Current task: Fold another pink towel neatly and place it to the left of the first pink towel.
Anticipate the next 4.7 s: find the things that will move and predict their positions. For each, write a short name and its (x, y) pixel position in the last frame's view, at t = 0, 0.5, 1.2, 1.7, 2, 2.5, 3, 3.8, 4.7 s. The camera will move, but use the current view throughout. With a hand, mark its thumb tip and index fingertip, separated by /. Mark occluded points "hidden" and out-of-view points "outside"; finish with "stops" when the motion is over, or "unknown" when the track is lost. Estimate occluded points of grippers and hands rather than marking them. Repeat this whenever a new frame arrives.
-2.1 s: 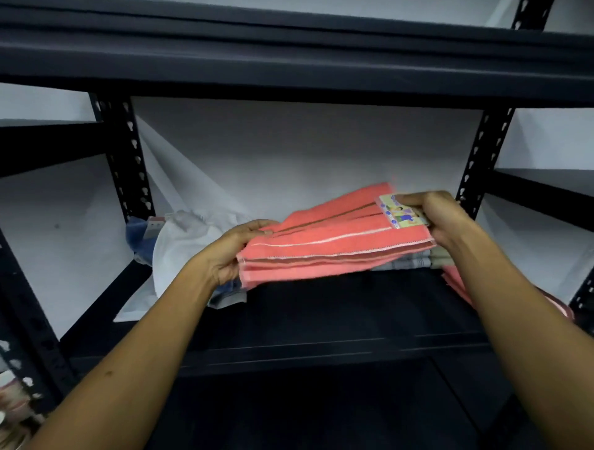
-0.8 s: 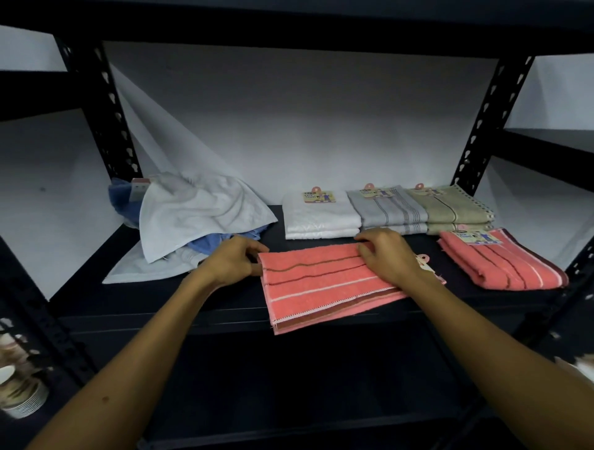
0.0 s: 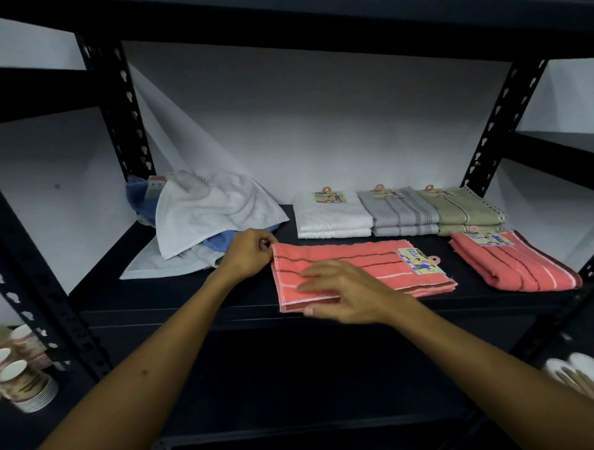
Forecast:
pink striped towel: (367, 265) (351, 266) (353, 262) (356, 261) (361, 261) (365, 264) (363, 265) (361, 261) (379, 293)
left hand: (267, 250)/(278, 252) (265, 232)/(268, 233) (277, 260)/(272, 264) (337, 270)/(327, 272) (333, 267)/(329, 265) (294, 276)/(303, 277) (274, 290)/(283, 283) (359, 264)/(342, 243) (322, 281)/(310, 264)
right hand: (306, 309)/(296, 285) (372, 256)/(365, 249) (398, 248)/(395, 249) (414, 273)/(408, 272) (415, 271)/(412, 274) (430, 279)/(429, 276) (443, 286)/(421, 282) (391, 258)/(386, 245) (432, 296)/(425, 289)

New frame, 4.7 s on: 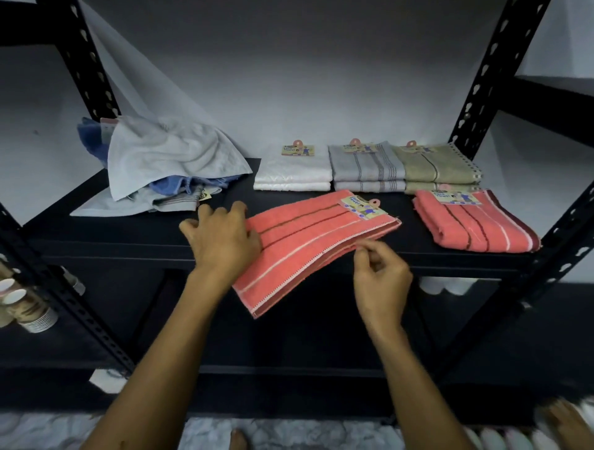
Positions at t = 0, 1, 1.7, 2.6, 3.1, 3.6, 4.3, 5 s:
pink striped towel: (306, 241) (335, 276) (341, 251) (332, 190) (319, 164) (322, 222) (309, 209) (314, 214)
left hand: (249, 225)/(243, 209) (303, 288)/(294, 241) (313, 207)/(317, 191) (300, 152)/(296, 151) (288, 165)/(291, 149) (276, 237)/(288, 219) (275, 167)/(272, 165) (290, 183)/(285, 169)
right hand: (360, 247)/(354, 239) (365, 273)/(368, 254) (382, 211)/(380, 191) (359, 147)/(355, 142) (351, 159)/(345, 140) (357, 236)/(355, 217) (323, 177)/(330, 143) (330, 175)/(338, 164)

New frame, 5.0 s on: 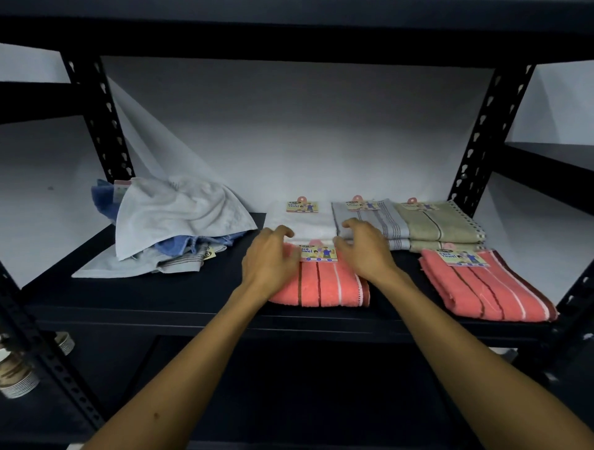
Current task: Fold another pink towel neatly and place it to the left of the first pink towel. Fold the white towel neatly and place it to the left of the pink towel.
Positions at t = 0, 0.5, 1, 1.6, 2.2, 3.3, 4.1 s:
pink striped towel: (320, 276) (322, 284) (341, 355) (412, 388) (534, 278) (516, 290) (365, 230)
left hand: (296, 245)/(291, 231) (309, 274)/(302, 253) (307, 324)/(302, 300) (342, 314)/(333, 278) (472, 265)/(455, 235) (390, 281)/(379, 266) (160, 228)/(161, 225)
right hand: (336, 237)/(343, 225) (332, 267)/(339, 255) (345, 314)/(351, 287) (397, 312)/(388, 280) (518, 254)/(497, 239) (448, 256)/(439, 248) (225, 231)/(226, 223)

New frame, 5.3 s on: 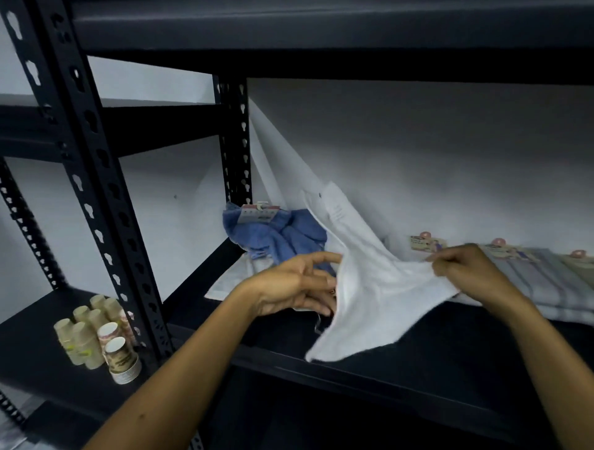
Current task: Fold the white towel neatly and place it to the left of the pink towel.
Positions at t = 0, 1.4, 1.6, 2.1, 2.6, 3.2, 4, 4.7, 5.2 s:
white face towel: (371, 283) (377, 277) (386, 267) (452, 245) (463, 270) (476, 352) (458, 349) (488, 354) (486, 353)
left hand: (336, 285)/(346, 265) (358, 188)/(358, 152) (357, 171)/(361, 149) (403, 270)/(419, 238) (347, 231)/(343, 215) (364, 292)/(366, 274) (378, 319)/(379, 301) (355, 294)/(361, 283) (353, 282)/(350, 289)
right hand: (434, 264)/(419, 263) (391, 183)/(392, 159) (413, 165)/(412, 154) (498, 143)/(494, 127) outside/(588, 240) outside (531, 340)/(531, 325) (360, 361)/(353, 354) (365, 358)/(364, 363)

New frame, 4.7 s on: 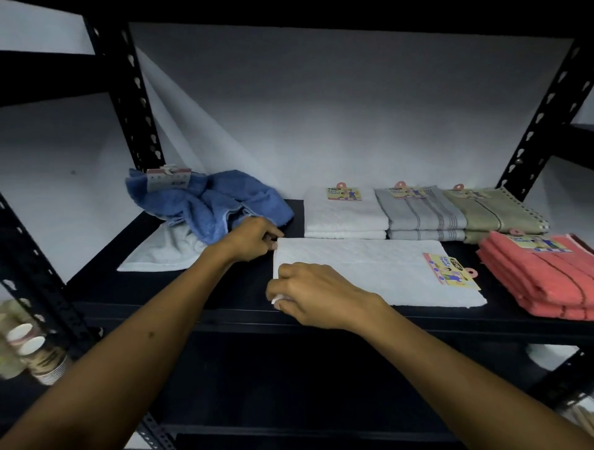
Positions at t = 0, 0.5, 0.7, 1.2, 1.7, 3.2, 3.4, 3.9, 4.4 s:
white face towel: (376, 271) (373, 270) (371, 271) (376, 264) (353, 272) (351, 339) (355, 338) (360, 314) (367, 235)
left hand: (276, 245)/(282, 235) (271, 234)/(270, 241) (268, 238)/(272, 240) (262, 243)/(273, 232) (304, 285)/(306, 254) (334, 347)/(320, 299) (323, 349)/(327, 322) (325, 297)/(326, 275) (332, 199)/(325, 197)
right hand: (273, 298)/(269, 294) (278, 295)/(277, 300) (274, 298)/(271, 301) (312, 266)/(301, 257) (403, 270)/(391, 254) (396, 337)/(388, 326) (402, 337)/(394, 327) (405, 290)/(407, 258) (416, 189)/(415, 180)

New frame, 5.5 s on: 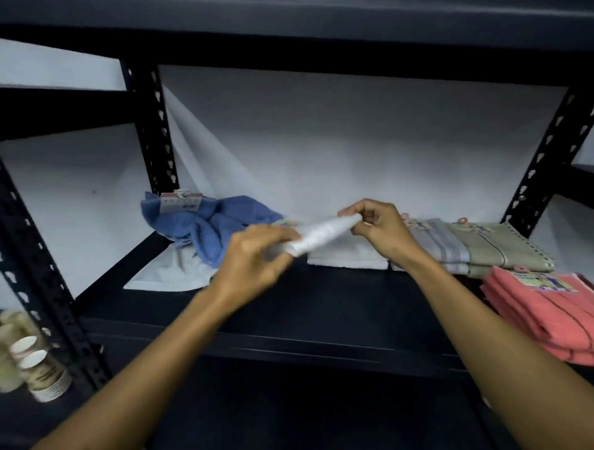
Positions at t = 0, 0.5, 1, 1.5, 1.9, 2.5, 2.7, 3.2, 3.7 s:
white face towel: (317, 236) (323, 306) (314, 324) (314, 319) (312, 317) (304, 320) (306, 335) (316, 347) (349, 235)
left hand: (292, 246)/(297, 236) (292, 312)/(296, 307) (270, 288)/(264, 278) (270, 279)/(262, 277) (265, 275)/(256, 272) (274, 315)/(263, 312) (269, 338)/(260, 310) (293, 346)/(288, 306) (328, 243)/(318, 208)
right hand: (352, 228)/(344, 219) (392, 298)/(378, 309) (325, 284)/(335, 294) (329, 273)/(336, 279) (330, 277)/(339, 283) (341, 305)/(348, 293) (344, 328)/(353, 315) (350, 364)/(350, 301) (378, 242)/(386, 208)

